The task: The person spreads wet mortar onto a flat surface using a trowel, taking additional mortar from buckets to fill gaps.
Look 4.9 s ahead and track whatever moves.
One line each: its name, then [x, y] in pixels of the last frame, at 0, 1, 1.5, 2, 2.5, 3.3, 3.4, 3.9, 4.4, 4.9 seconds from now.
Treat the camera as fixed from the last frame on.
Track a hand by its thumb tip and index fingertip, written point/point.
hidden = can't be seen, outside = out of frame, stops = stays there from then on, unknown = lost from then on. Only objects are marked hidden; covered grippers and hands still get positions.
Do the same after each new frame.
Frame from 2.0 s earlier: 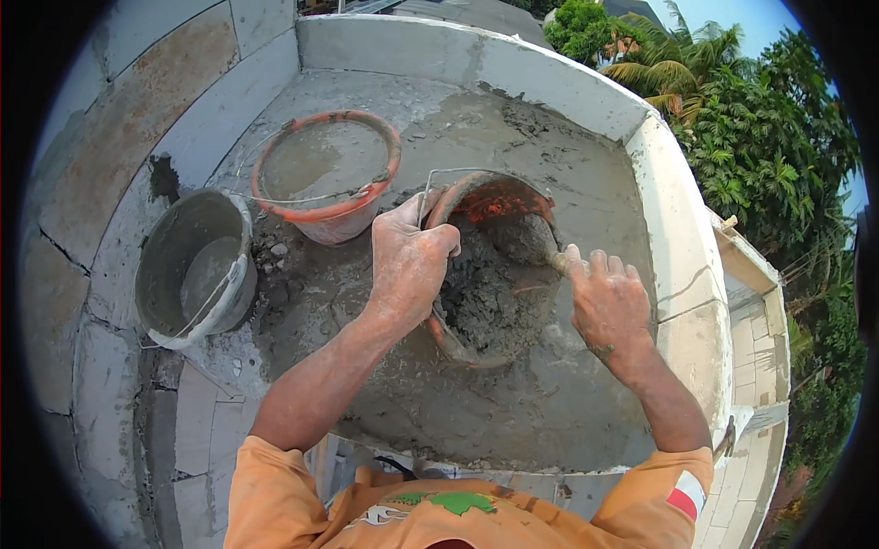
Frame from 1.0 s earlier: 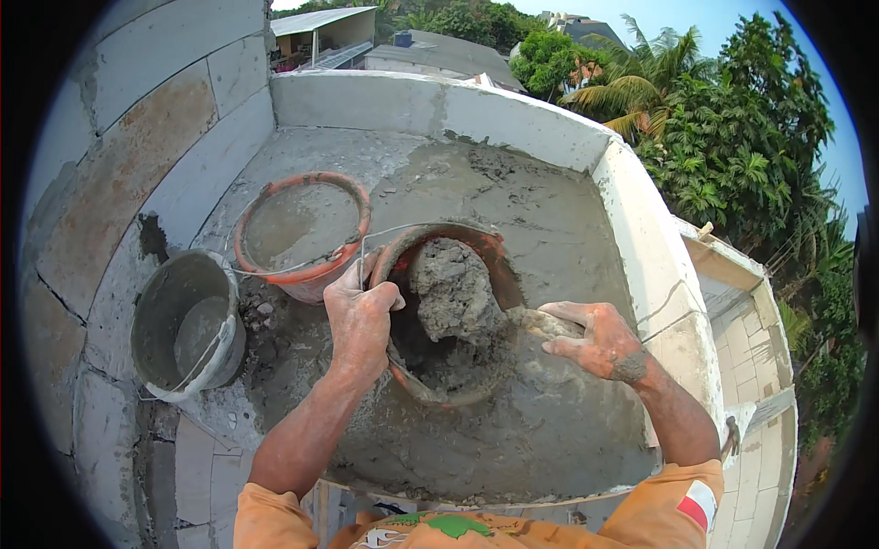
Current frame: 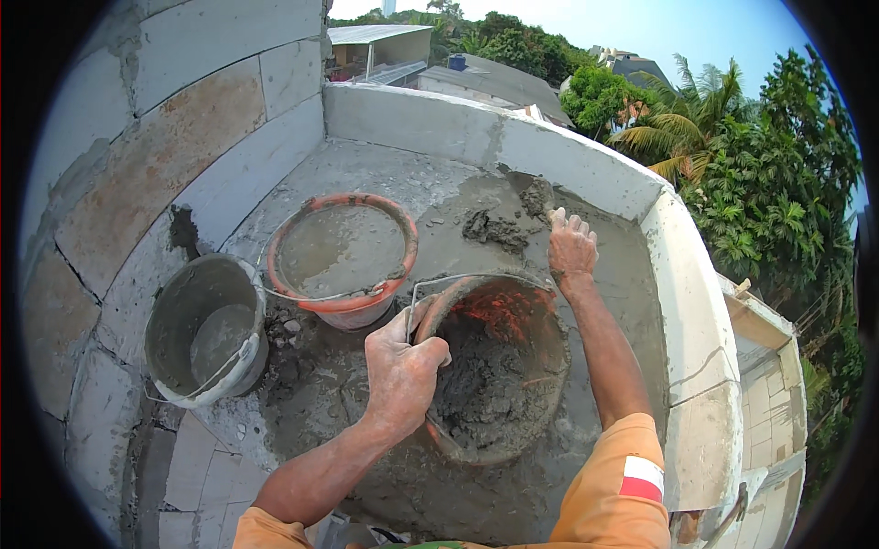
mortar-coated orange bucket: [490, 368] [497, 375] [488, 378] [487, 368] [473, 361] [477, 358] [478, 356] [477, 367] [491, 385] [492, 388]
wooden-handled trowel: [541, 203] [573, 372] [511, 414] [505, 406] [597, 287] [547, 185] [545, 198] [588, 308] [524, 376] [549, 365]
left hand: [438, 350]/[445, 303] [463, 348]/[474, 311] [450, 351]/[463, 312] [440, 343]/[449, 304] [421, 339]/[428, 301] [424, 339]/[433, 300] [426, 336]/[435, 298] [428, 339]/[435, 303] [441, 367]/[448, 321] [452, 382]/[458, 327]
right hand: [557, 232]/[561, 214] [638, 407]/[639, 362] [554, 440]/[548, 406] [557, 441]/[554, 402] [642, 327]/[636, 306] [567, 215]/[566, 197] [571, 218]/[568, 197] [644, 368]/[650, 321] [566, 409]/[558, 381] [587, 392]/[585, 372]

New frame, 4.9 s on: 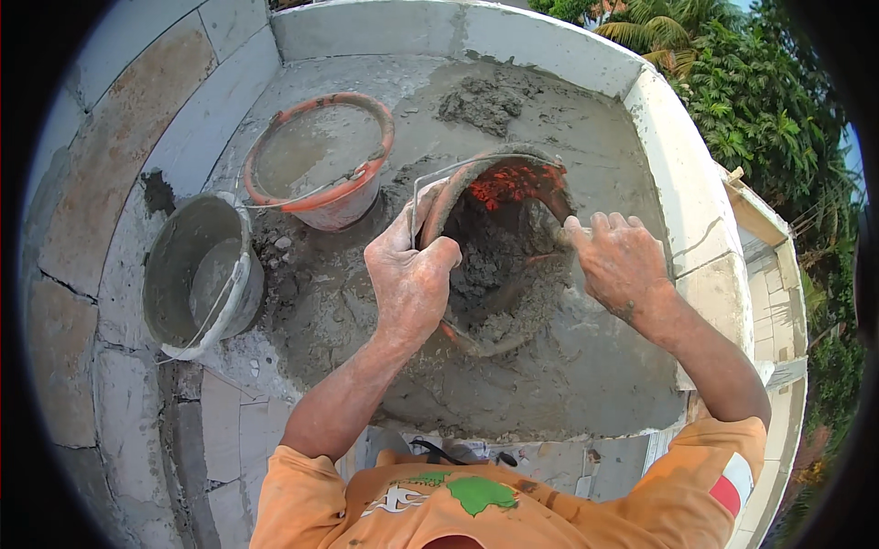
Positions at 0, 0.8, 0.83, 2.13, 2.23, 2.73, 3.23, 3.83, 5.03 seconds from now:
mortar-coated orange bucket: [494, 250] [485, 249] [479, 245] [455, 223] [451, 226] [459, 227] [490, 234] [497, 243] [499, 253]
wooden-handled trowel: [549, 231] [500, 286] [497, 281] [486, 102] [469, 92] [527, 100] [551, 199] [521, 209] [511, 288]
left hand: [451, 248]/[448, 192] [430, 252]/[425, 201] [426, 251]/[419, 199] [396, 251]/[383, 217] [394, 254]/[381, 222] [404, 244]/[390, 208] [439, 252]/[424, 205] [440, 260]/[429, 209] [450, 269]/[446, 215]
right hand: [593, 256]/[587, 235] [547, 309]/[535, 270] [549, 307]/[537, 268] [521, 114]/[510, 93] [512, 108]/[500, 87] [568, 133]/[568, 102] [598, 240]/[585, 204] [567, 248]/[558, 216] [557, 313]/[554, 286]

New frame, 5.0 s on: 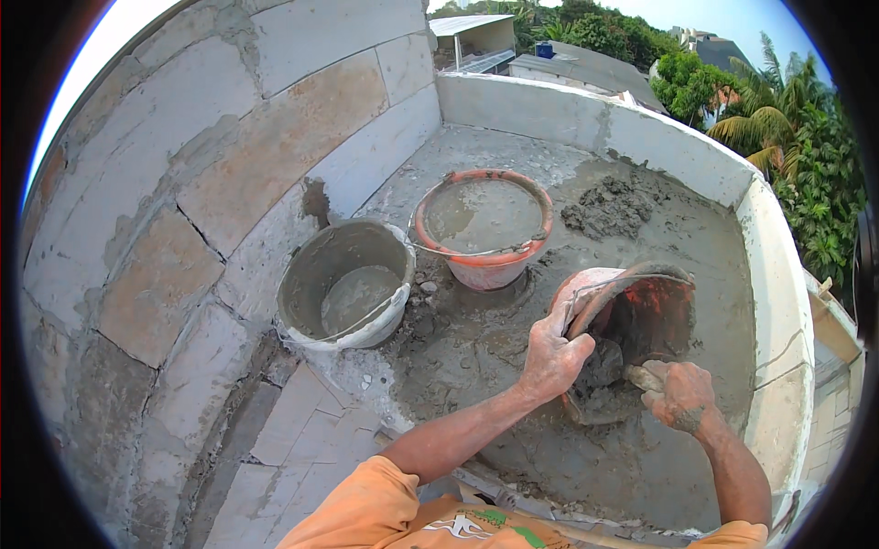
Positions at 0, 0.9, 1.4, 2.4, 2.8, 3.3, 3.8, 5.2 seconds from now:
mortar-coated orange bucket: [625, 336] [611, 316] [613, 316] [602, 332] [623, 350] [627, 357] [614, 341] [610, 336]
wooden-handled trowel: [621, 371] [674, 314] [682, 261] [690, 376] [666, 343] [628, 371] [616, 358] [596, 372]
left hand: [585, 342]/[590, 297] [566, 311]/[563, 271] [556, 310]/[553, 270] [556, 326]/[556, 280] [575, 351]/[579, 302] [585, 355]/[592, 306] [558, 331]/[563, 283] [555, 335]/[557, 284]
right hand: [653, 399]/[655, 376] [716, 374]/[718, 346] [705, 298]/[712, 275] [699, 444]/[725, 412] [682, 388]/[690, 359] [650, 402]/[658, 378] [638, 388]/[645, 365] [634, 422]/[642, 375]

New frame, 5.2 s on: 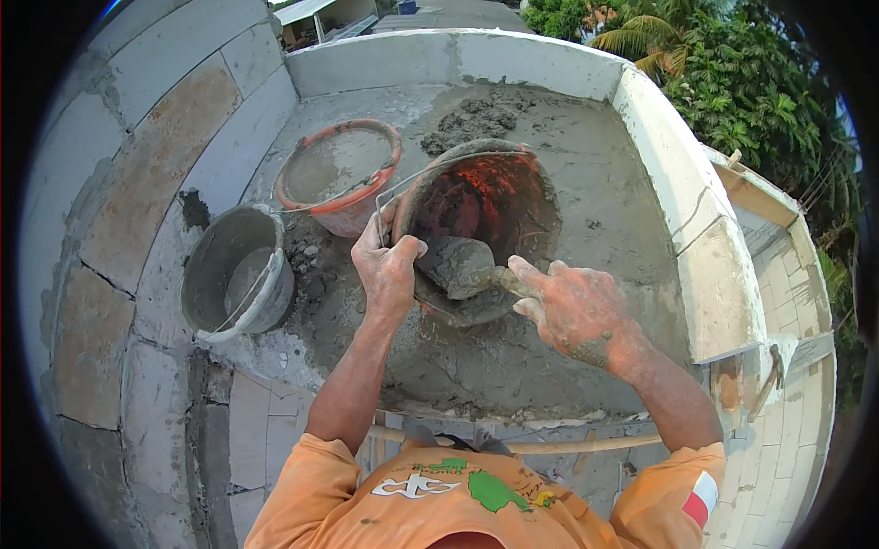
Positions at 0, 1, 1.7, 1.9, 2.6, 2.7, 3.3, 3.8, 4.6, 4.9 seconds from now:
mortar-coated orange bucket: [475, 232] [477, 224] [480, 227] [478, 222] [452, 216] [447, 214] [285, 260] [273, 249] [280, 251] [283, 256]
wooden-handled trowel: [475, 272] [509, 242] [495, 263] [474, 262] [575, 233] [606, 230] [623, 274] [616, 297] [603, 322] [597, 335]
left hand: [416, 246]/[406, 200] [426, 218]/[424, 181] [431, 225]/[430, 184] [424, 225]/[421, 184] [379, 230]/[368, 192] [372, 232]/[358, 194] [185, 327]/[173, 291] [176, 307]/[166, 283] [184, 297]/[170, 269] [188, 303]/[173, 276]
right hand: [536, 310]/[526, 261] [562, 262]/[534, 237] [534, 284]/[529, 256] [507, 285]/[506, 257] [623, 283]/[628, 250] [648, 281]/[656, 254] [654, 317]/[663, 292] [653, 340]/[665, 311] [624, 369]/[639, 344] [619, 381]/[633, 349]

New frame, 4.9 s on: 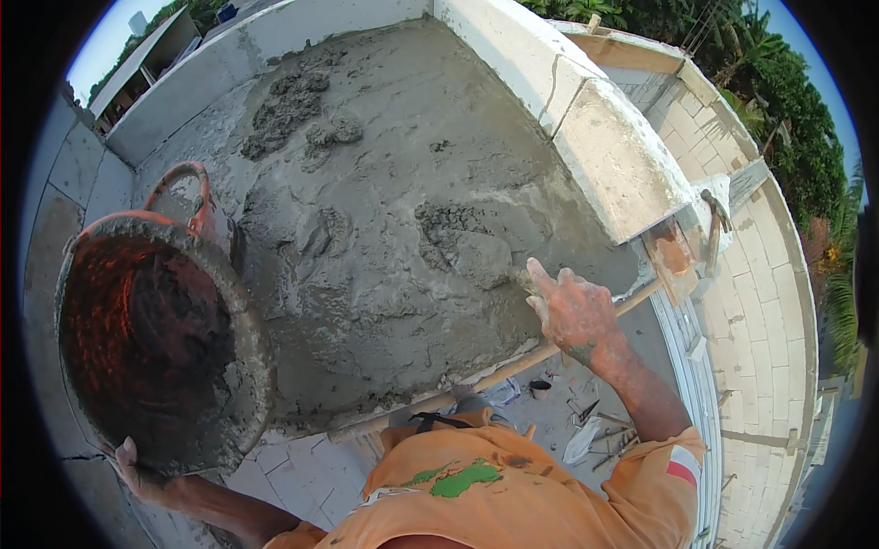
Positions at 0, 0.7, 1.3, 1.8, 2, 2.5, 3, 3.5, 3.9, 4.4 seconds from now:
mortar-coated orange bucket: [165, 346] [165, 338] [257, 296] [281, 275] [280, 268] [284, 254] [263, 251] [152, 313] [118, 340] [146, 316]
wooden-handled trowel: [492, 264] [485, 182] [319, 212] [329, 240] [332, 258] [366, 234] [291, 282] [371, 157] [338, 150] [317, 183]
left hand: [125, 441]/[105, 423] [138, 451]/[102, 416] [247, 358]/[202, 311] [254, 336]/[219, 296] [251, 328]/[215, 290] [271, 326]/[230, 268] [238, 325]/[202, 289] [150, 441]/[107, 413] [130, 468]/[95, 455] [175, 406]/[123, 386]
right hand: [539, 302]/[539, 261] [532, 219]/[531, 179] [392, 227]/[360, 197] [393, 250]/[365, 223] [404, 263]/[372, 238] [407, 262]/[396, 231] [351, 296]/[350, 260] [444, 196]/[439, 150] [430, 182]/[402, 153] [434, 209]/[394, 145]

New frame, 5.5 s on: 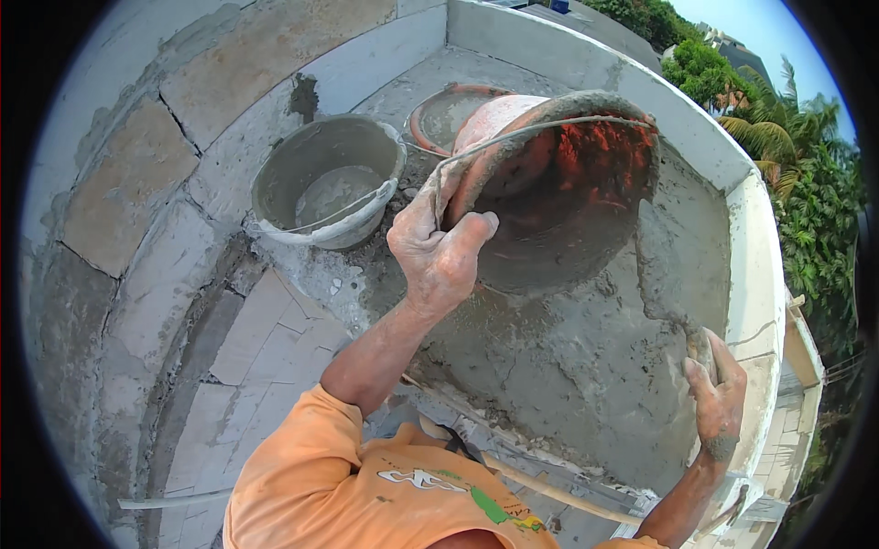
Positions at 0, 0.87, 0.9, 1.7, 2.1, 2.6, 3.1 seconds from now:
mortar-coated orange bucket: [547, 189] [527, 141] [531, 147] [571, 203] [559, 143] [603, 132] [673, 356]
wooden-handled trowel: [668, 288] [671, 243] [661, 236] [591, 272] [671, 295] [691, 418] outside
left hand: [481, 217]/[464, 150] [424, 202]/[389, 124] [433, 207]/[399, 128] [484, 229]/[470, 163] [449, 176]/[427, 101] [504, 95]/[499, 68] [694, 263]/[705, 239]
right hand: [686, 361]/[699, 334] [679, 331]/[710, 297] [675, 329]/[705, 294] [631, 354]/[653, 319] [673, 358]/[697, 337] [661, 460]/[683, 454] outside

